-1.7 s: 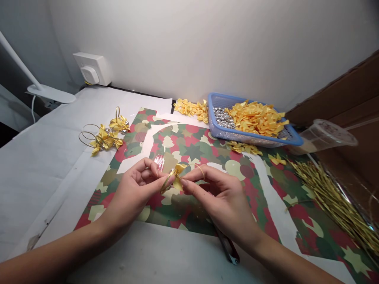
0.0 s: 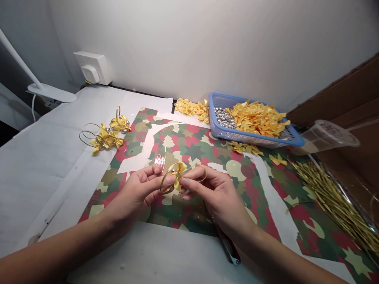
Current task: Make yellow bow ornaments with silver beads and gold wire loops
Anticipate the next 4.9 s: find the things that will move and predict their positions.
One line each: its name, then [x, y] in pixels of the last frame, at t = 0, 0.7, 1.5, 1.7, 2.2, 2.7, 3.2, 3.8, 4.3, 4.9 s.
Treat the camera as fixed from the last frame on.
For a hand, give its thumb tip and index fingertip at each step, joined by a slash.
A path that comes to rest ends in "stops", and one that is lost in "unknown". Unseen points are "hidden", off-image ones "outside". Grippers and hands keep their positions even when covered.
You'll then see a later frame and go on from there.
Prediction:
yellow bow ornament with gold wire loop: [176, 175] [178, 176] [178, 177] [178, 177] [171, 169] [175, 175] [165, 175] [166, 186] [169, 185] [168, 179]
needle with yellow thread: [201, 173] [191, 174] [194, 174] [194, 174] [188, 175] [191, 176] [172, 173] [174, 186] [175, 197] [191, 222]
left hand: [182, 177]/[160, 181] [185, 179]/[172, 180] [180, 178]/[176, 179] [181, 178]/[172, 181] [173, 171]/[161, 178] [178, 179]/[166, 181] [166, 175]/[140, 181] [166, 192]/[142, 190] [166, 190]/[147, 187] [164, 186]/[148, 182]
right hand: [180, 180]/[183, 188] [182, 181]/[188, 190] [179, 181]/[187, 191] [179, 179]/[185, 189] [178, 175]/[180, 180] [176, 178]/[179, 185] [185, 180]/[171, 175] [175, 188]/[169, 195] [186, 194]/[184, 198] [242, 223]/[244, 243]

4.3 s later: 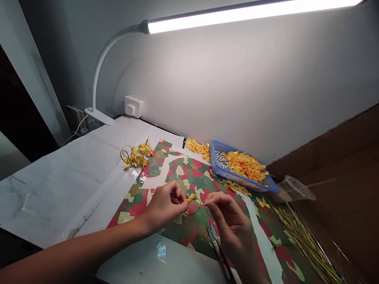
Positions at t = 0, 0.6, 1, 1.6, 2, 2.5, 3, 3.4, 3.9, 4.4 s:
needle with yellow thread: [202, 204] [217, 215] [231, 222] [255, 234] [257, 232] [251, 231] [253, 228] [223, 198] [195, 215] [199, 219]
left hand: [188, 204]/[175, 198] [185, 201]/[175, 195] [185, 201]/[174, 195] [185, 201]/[175, 195] [189, 203]/[182, 201] [185, 205]/[193, 211] [188, 202]/[192, 206] [192, 199]/[190, 200] [197, 199]/[189, 199] [201, 200]/[190, 194]
right hand: [211, 202]/[208, 206] [247, 211]/[248, 227] unknown

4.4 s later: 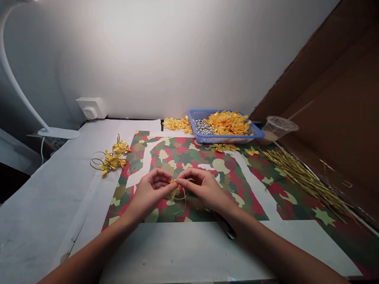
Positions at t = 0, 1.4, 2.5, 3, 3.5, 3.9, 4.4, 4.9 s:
yellow bow ornament with gold wire loop: [175, 185] [170, 175] [174, 183] [176, 182] [170, 174] [170, 177] [174, 190] [175, 182]
needle with yellow thread: [182, 202] [171, 188] [166, 173] [172, 171] [179, 177] [176, 184] [171, 182] [179, 172]
left hand: [179, 183]/[170, 180] [170, 178]/[161, 177] [173, 183]/[166, 184] [170, 186]/[158, 190] [165, 177]/[148, 183] [166, 180]/[150, 184] [169, 190]/[161, 194] [168, 189]/[161, 196]
right hand: [176, 179]/[177, 183] [174, 188]/[181, 190] [164, 169]/[168, 175] [170, 161]/[175, 167] [183, 179]/[190, 185] [181, 192]/[182, 198] [175, 180]/[174, 190] [181, 169]/[184, 176]

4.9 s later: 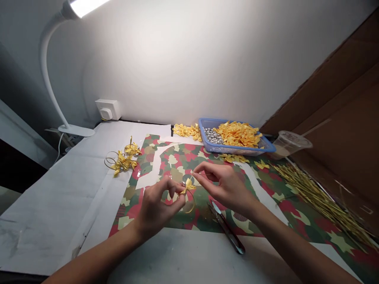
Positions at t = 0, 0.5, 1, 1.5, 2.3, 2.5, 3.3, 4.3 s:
needle with yellow thread: [192, 177] [187, 193] [186, 193] [194, 193] [190, 180] [190, 176] [186, 179] [180, 209]
left hand: [180, 193]/[174, 199] [182, 182]/[162, 184] [183, 183]/[163, 183] [182, 181]/[162, 183] [184, 183]/[164, 183] [186, 186]/[166, 184] [187, 190]/[170, 185] [189, 192]/[172, 188]
right hand: [194, 174]/[196, 182] [198, 201]/[195, 213] [194, 198]/[196, 211] [203, 204]/[213, 213] [186, 201]/[190, 207] [193, 169]/[196, 175] [186, 177]/[190, 182] [189, 189]/[186, 190]

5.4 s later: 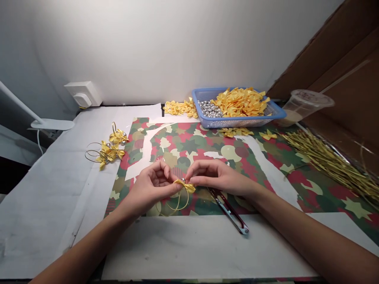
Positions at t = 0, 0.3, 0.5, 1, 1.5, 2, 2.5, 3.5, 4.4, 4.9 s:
yellow bow ornament with gold wire loop: [185, 187] [184, 187] [185, 187] [183, 186] [183, 187] [182, 186] [182, 186] [179, 179] [178, 175] [178, 175]
needle with yellow thread: [176, 205] [171, 209] [174, 206] [200, 163] [208, 156] [213, 154] [216, 153] [190, 170] hidden hidden
left hand: [185, 189]/[166, 179] [184, 189]/[167, 180] [184, 188]/[167, 178] [182, 186]/[165, 178] [183, 188]/[166, 178] [182, 187]/[166, 177] [182, 188]/[167, 177] [182, 178]/[175, 174] [177, 176]/[174, 174] [176, 176]/[171, 175]
right hand: [190, 181]/[188, 181] [188, 184]/[189, 188] [190, 176]/[193, 183] [210, 150]/[211, 155] [234, 127]/[235, 132] [244, 120]/[253, 125] [256, 121]/[257, 125] [194, 181]/[195, 177] [184, 184]/[189, 178] [184, 177]/[181, 180]

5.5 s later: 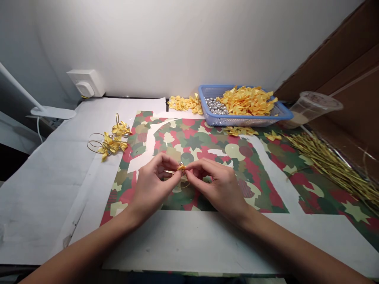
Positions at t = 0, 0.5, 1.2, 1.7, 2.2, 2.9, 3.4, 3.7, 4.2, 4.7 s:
left hand: [181, 172]/[176, 170] [179, 172]/[177, 171] [181, 171]/[176, 170] [179, 173]/[173, 171] [179, 173]/[177, 174] [180, 173]/[179, 177] stops

